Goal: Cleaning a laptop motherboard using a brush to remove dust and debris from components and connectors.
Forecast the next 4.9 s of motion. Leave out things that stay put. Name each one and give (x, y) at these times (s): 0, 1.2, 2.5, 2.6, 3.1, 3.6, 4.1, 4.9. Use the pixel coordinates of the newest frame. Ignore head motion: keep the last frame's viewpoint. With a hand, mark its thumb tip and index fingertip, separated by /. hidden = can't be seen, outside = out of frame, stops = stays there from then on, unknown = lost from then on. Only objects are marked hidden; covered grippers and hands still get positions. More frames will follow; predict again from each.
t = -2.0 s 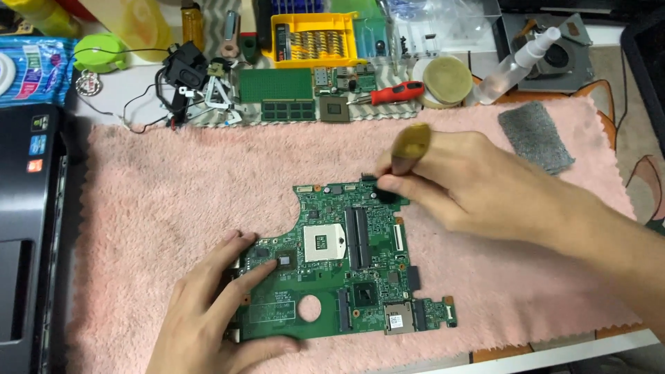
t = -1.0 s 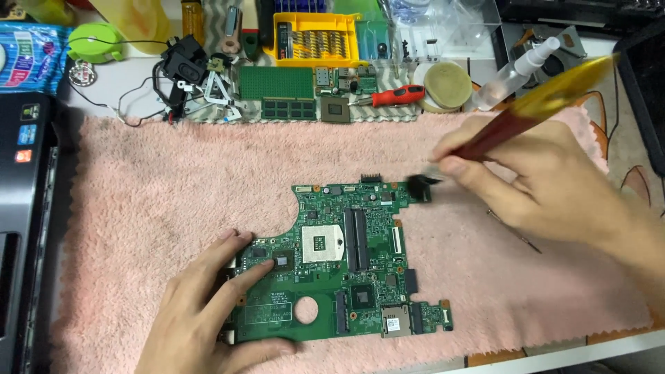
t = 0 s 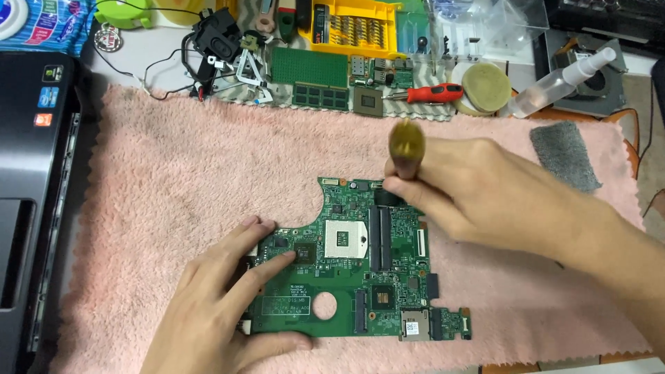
red and gold handled paintbrush: (403, 161) (359, 156) (348, 155) (343, 148) (339, 158) (359, 162) (508, 120) (511, 152)
right hand: (393, 191)/(405, 193) (346, 185)/(343, 190) (323, 189)/(313, 183) (337, 189)/(349, 198) (333, 205)/(339, 211) (338, 196)/(329, 190) (441, 160)/(429, 158) (439, 176)/(428, 165)

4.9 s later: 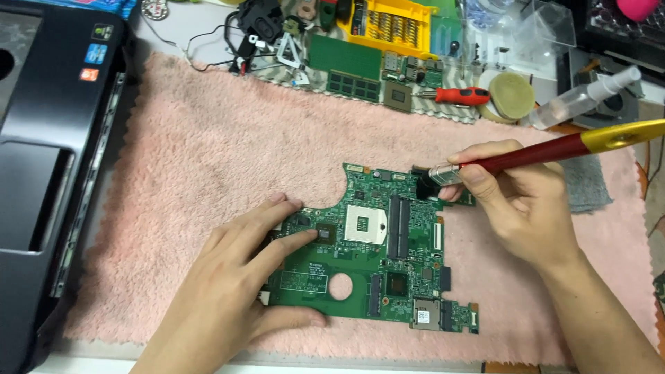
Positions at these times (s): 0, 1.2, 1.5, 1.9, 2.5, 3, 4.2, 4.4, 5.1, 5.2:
red and gold handled paintbrush: (540, 155) (499, 199) (490, 210) (488, 212) (466, 258) (470, 237) (467, 193) (432, 204) (448, 224) (443, 224)
left hand: (325, 326)/(313, 233) (296, 326)/(277, 209) (293, 320)/(276, 210) (293, 321)/(275, 212) (294, 323)/(274, 209) (294, 324)/(272, 207) stops
right hand: (467, 173)/(455, 163) (438, 210)/(420, 204) (421, 222)/(406, 215) (405, 221)/(394, 209) (375, 262)/(360, 245) (384, 254)/(365, 237) (389, 223)/(374, 208) (355, 219)/(344, 204) (392, 240)/(377, 220) (384, 243)/(369, 228)

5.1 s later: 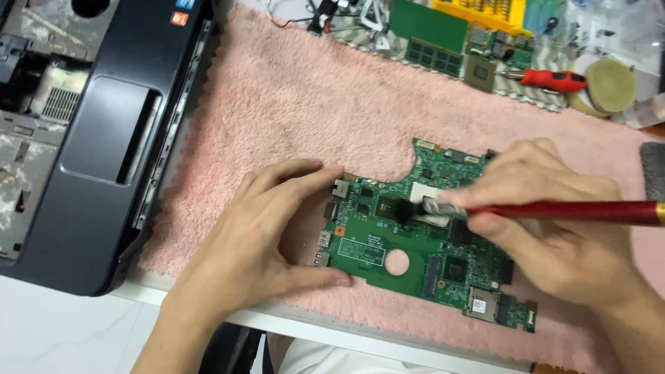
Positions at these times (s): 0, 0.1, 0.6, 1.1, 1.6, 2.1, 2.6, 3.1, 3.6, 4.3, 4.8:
red and gold handled paintbrush: (540, 211) (531, 211) (536, 222) (525, 226) (512, 187) (526, 164) (506, 183) (476, 126) (463, 136) (481, 156) (436, 159)
right hand: (469, 220)/(454, 198) (456, 223)/(441, 207) (475, 234)/(456, 217) (444, 240)/(433, 218) (420, 193)/(412, 171) (447, 190)/(427, 184) (427, 197)/(411, 196) (416, 187)/(413, 182) (424, 179)/(400, 170) (434, 204)/(419, 188) (415, 184)/(416, 171)

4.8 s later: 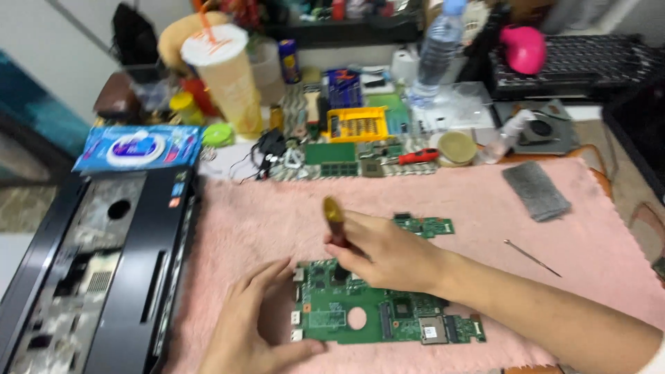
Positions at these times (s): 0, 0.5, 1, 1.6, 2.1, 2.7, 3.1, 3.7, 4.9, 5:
red and gold handled paintbrush: (337, 233) (332, 246) (334, 219) (337, 245) (358, 241) (352, 210) (328, 201) (324, 200) (377, 276) (378, 273)
right hand: (330, 252)/(327, 244) (325, 271)/(331, 266) (317, 261)/(314, 256) (319, 282)/(307, 278) (326, 279)/(317, 281) (324, 259)/(317, 261) (309, 253)/(308, 247) (301, 250)/(298, 236) (322, 285)/(313, 284) (322, 284)/(310, 275)

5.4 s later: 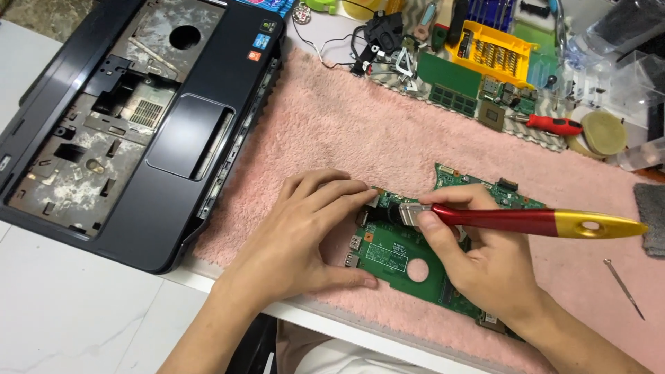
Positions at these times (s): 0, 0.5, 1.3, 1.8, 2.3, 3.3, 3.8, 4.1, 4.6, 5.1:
red and gold handled paintbrush: (509, 220) (485, 249) (505, 250) (496, 274) (514, 256) (450, 191) (612, 229) (601, 242) (639, 208) (493, 208)
green laptop motherboard: (454, 244) (454, 244) (454, 244) (454, 244) (454, 244) (454, 244) (458, 250) (460, 257) (477, 222) (470, 222)
left hand: (377, 290)/(376, 194) (377, 289)/(378, 195) (378, 292)/(377, 195) (370, 302)/(376, 195) (373, 298)/(378, 191) (367, 288)/(385, 195) (379, 300)/(393, 204) (376, 309)/(391, 211) (418, 288)/(418, 195) (413, 289)/(407, 197)
right hand: (425, 218)/(428, 201) (415, 239)/(415, 222) (425, 254)/(415, 240) (408, 263)/(401, 247) (425, 237)/(427, 221) (406, 224)/(407, 234) (559, 225)/(554, 243) (570, 236)/(550, 235) (578, 205)/(572, 220) (457, 212)/(459, 226)

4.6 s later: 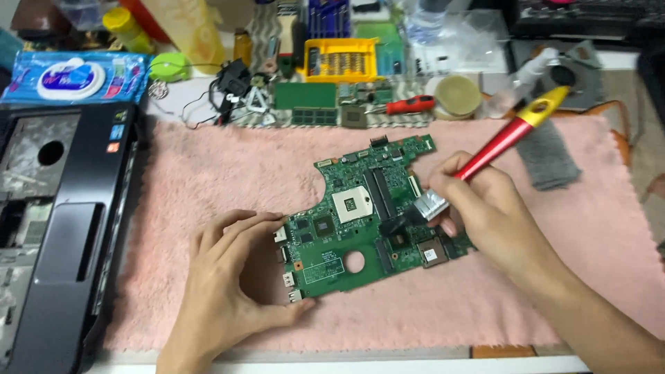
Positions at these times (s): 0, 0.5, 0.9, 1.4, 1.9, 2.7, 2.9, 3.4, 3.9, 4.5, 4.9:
red and gold handled paintbrush: (478, 163) (351, 211) (377, 203) (446, 229) (428, 203) (392, 197) (455, 226) (464, 229) (457, 209) (474, 199) (459, 214)
right hand: (434, 177)/(433, 193) (321, 227)/(328, 239) (336, 238)/(339, 255) (380, 256)/(383, 269) (377, 240)/(379, 252) (372, 229)/(389, 248) (397, 235)/(398, 237) (396, 227)/(394, 228) (406, 225)/(406, 231) (419, 232)/(420, 256) (414, 234)/(426, 250)

